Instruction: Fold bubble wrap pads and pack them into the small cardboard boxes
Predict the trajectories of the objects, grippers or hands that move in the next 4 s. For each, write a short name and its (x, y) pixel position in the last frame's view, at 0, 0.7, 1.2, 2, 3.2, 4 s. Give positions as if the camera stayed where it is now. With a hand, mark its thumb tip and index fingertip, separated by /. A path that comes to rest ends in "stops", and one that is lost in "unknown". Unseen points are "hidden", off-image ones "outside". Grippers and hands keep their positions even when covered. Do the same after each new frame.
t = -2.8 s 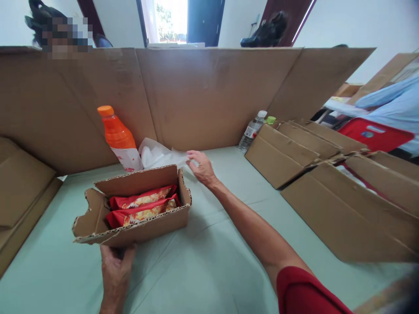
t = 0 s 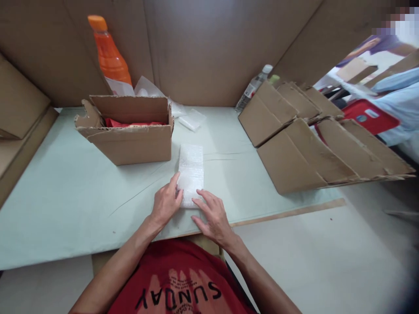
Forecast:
white bubble wrap pad: (191, 175) (191, 172) (186, 177) (188, 193) (180, 200) (178, 203)
left hand: (179, 190)/(179, 173) (180, 203)/(190, 189) (178, 193)/(180, 178) (177, 195)/(178, 183) (177, 207)/(169, 186) (168, 213)/(171, 187)
right hand: (195, 214)/(192, 200) (202, 196)/(192, 193) (196, 203)/(188, 195) (196, 204)/(192, 195) (178, 209)/(178, 187) (179, 206)/(182, 202)

